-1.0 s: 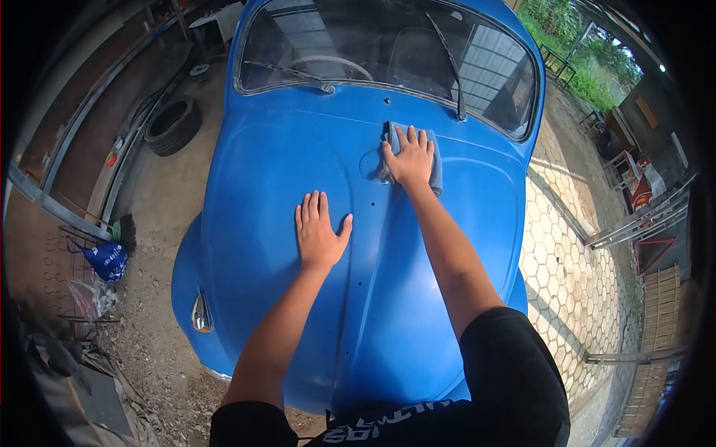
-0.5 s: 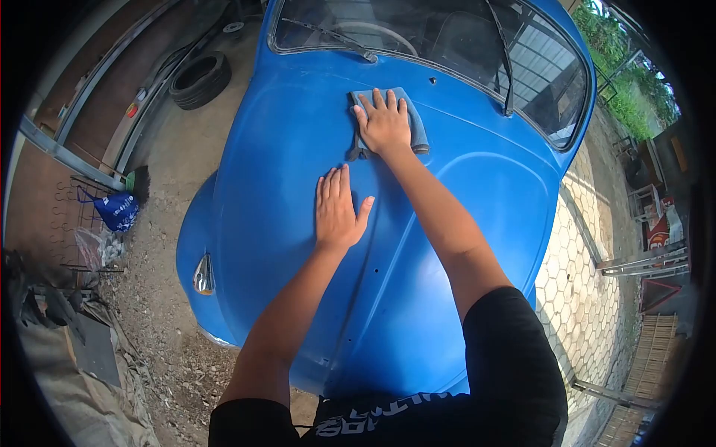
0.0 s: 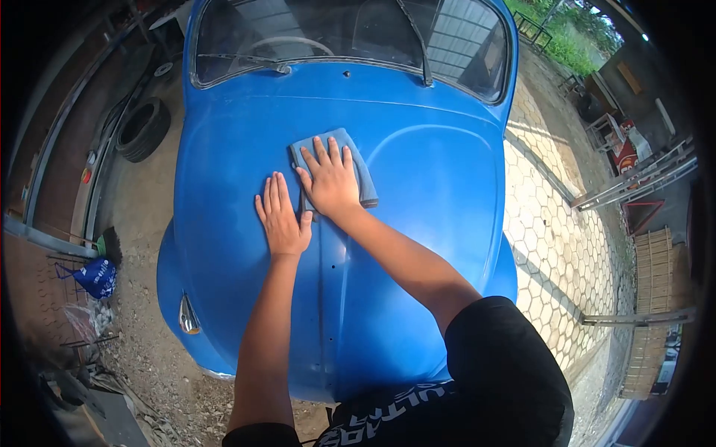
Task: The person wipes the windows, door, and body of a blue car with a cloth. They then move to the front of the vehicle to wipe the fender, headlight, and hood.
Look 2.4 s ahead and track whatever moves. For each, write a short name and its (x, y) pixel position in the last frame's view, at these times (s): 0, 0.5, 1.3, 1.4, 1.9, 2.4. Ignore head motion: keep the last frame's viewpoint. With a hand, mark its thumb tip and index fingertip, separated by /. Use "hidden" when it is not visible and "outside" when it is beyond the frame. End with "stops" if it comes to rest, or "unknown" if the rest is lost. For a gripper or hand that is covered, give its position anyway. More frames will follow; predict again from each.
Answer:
gray folded cloth: (333, 172) (383, 291) (377, 329) (359, 350) (312, 332) (316, 196)
left hand: (312, 206)/(278, 174) (300, 200)/(292, 189) (293, 296)/(292, 280) (291, 298)/(291, 281) (257, 280)/(243, 256) (256, 281)/(247, 255)
right hand: (300, 170)/(306, 146) (358, 297)/(359, 270) (353, 334)/(356, 306) (336, 356)/(334, 332) (288, 326)/(297, 302) (286, 186)/(303, 159)

